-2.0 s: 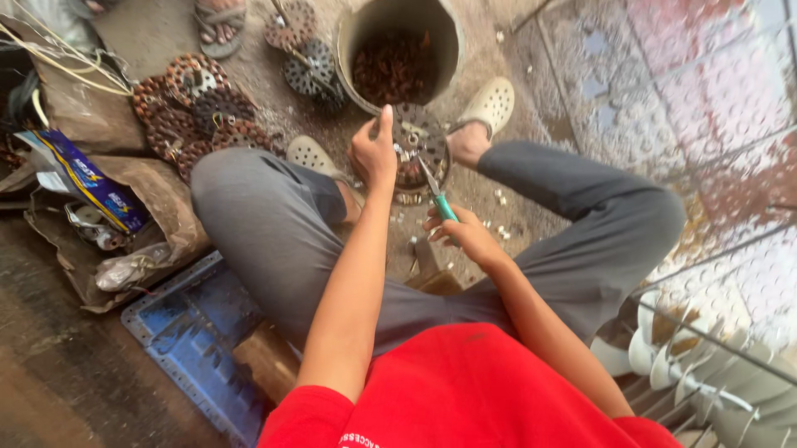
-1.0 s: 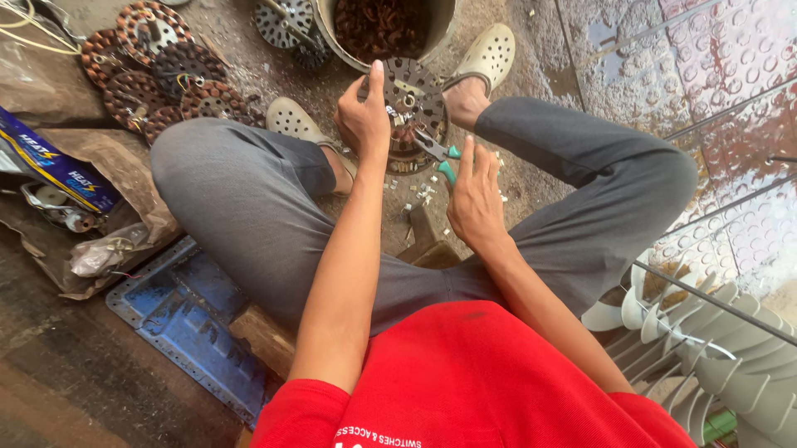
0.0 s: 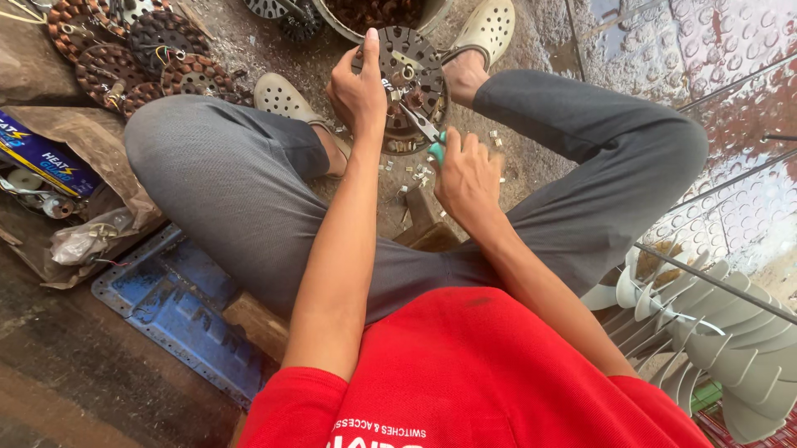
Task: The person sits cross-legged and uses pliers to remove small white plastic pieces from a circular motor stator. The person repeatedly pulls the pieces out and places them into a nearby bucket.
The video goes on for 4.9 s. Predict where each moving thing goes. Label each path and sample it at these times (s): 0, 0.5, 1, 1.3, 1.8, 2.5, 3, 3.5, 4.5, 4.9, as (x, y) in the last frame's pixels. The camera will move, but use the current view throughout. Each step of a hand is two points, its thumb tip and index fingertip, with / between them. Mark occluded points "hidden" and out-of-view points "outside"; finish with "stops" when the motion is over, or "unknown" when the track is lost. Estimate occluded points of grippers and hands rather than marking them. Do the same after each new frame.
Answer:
teal-handled needle-nose pliers: (435, 137) (424, 144) (427, 149) (434, 152) (461, 150) (476, 63) (461, 153) (458, 149) (457, 151) (453, 155)
round slotted motor stator: (402, 76) (401, 76) (403, 77) (405, 87) (405, 95) (403, 81) (407, 85) (410, 83) (412, 89) (414, 90)
small copper wire coil: hidden hidden (420, 98) (421, 100) (444, 98) hidden hidden hidden hidden hidden
left hand: (372, 36)/(366, 48) (374, 30)/(369, 47) (376, 37)/(371, 49) (373, 44)/(361, 52) (369, 49)/(364, 59) (376, 41)/(364, 48) (373, 41)/(370, 53) (376, 40)/(376, 56) (375, 48)/(373, 79) (376, 52)/(375, 80)
right hand: (440, 156)/(452, 133) (425, 181)/(411, 165) (401, 184)/(430, 177) (423, 188)/(443, 183) (452, 171)/(446, 175) (486, 87)/(482, 66) (462, 170)/(454, 169) (463, 156)/(446, 167) (458, 154)/(437, 163) (456, 162)/(433, 169)

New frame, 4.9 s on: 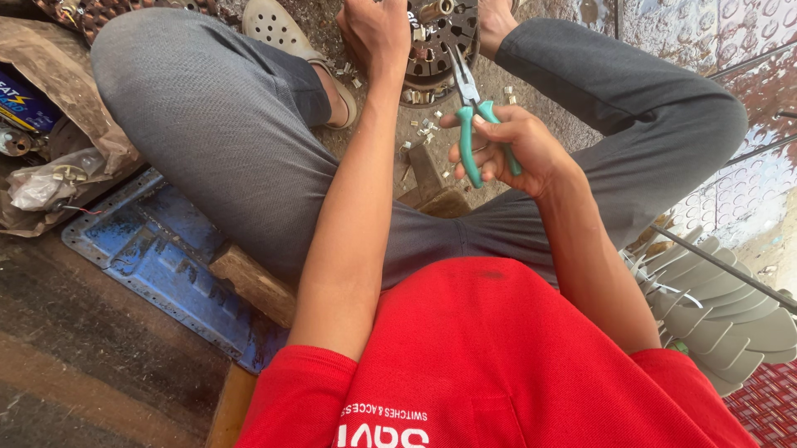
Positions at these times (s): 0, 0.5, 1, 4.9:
teal-handled needle-nose pliers: (473, 107) (462, 106) (466, 110) (526, 104)
right hand: (476, 116)/(449, 122) (463, 109)/(440, 120) (469, 111)/(441, 122) (514, 115)/(498, 102)

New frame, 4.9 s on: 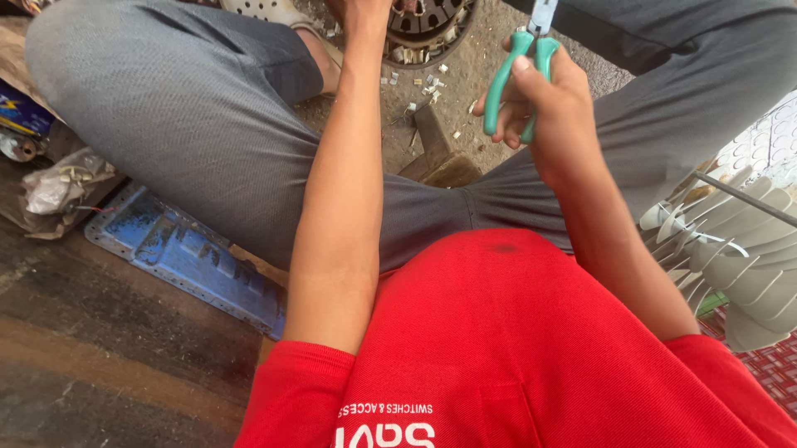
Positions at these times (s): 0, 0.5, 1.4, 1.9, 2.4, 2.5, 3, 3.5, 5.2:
teal-handled needle-nose pliers: (533, 45) (438, 87) (449, 54) (437, 65) (455, 52) (458, 54) (449, 39) (448, 52) hidden
round slotted motor stator: hidden hidden (412, 17) (404, 4) outside outside outside outside outside
right hand: (519, 59)/(500, 45) (436, 113)/(434, 92) (454, 71)/(466, 60) (449, 99)/(417, 77) (491, 84)/(426, 60) (482, 86)/(425, 71) (469, 63)/(470, 13) (460, 96)/(426, 66) outside

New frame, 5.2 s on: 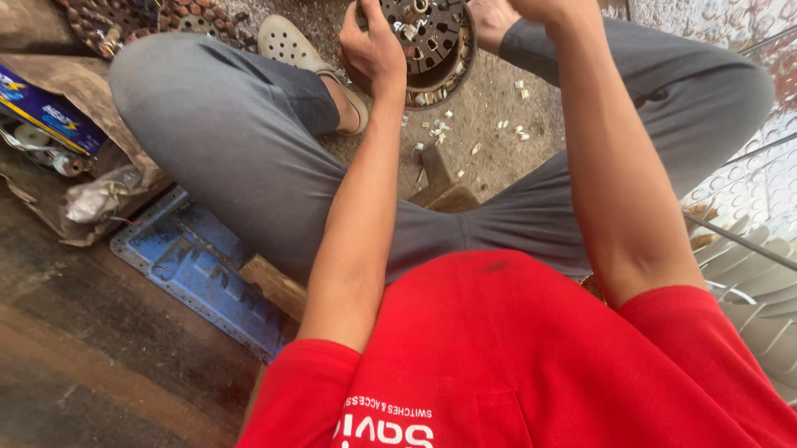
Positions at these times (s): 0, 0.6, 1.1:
round slotted motor stator: (417, 31) (423, 43) (424, 46)
left hand: outside (364, 5)/(375, 34) outside/(379, 35)
right hand: (510, 15)/outside (473, 136)/(448, 128) (466, 116)/(442, 123)

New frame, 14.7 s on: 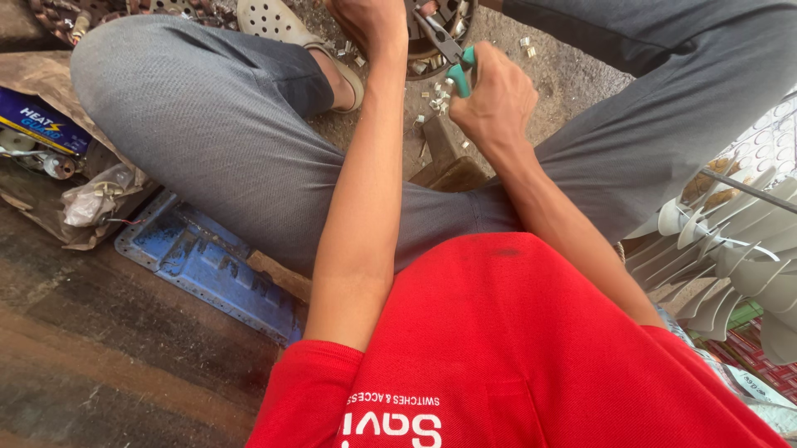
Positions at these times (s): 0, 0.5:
right hand: (461, 81)/(470, 77) (453, 89)/(440, 77)

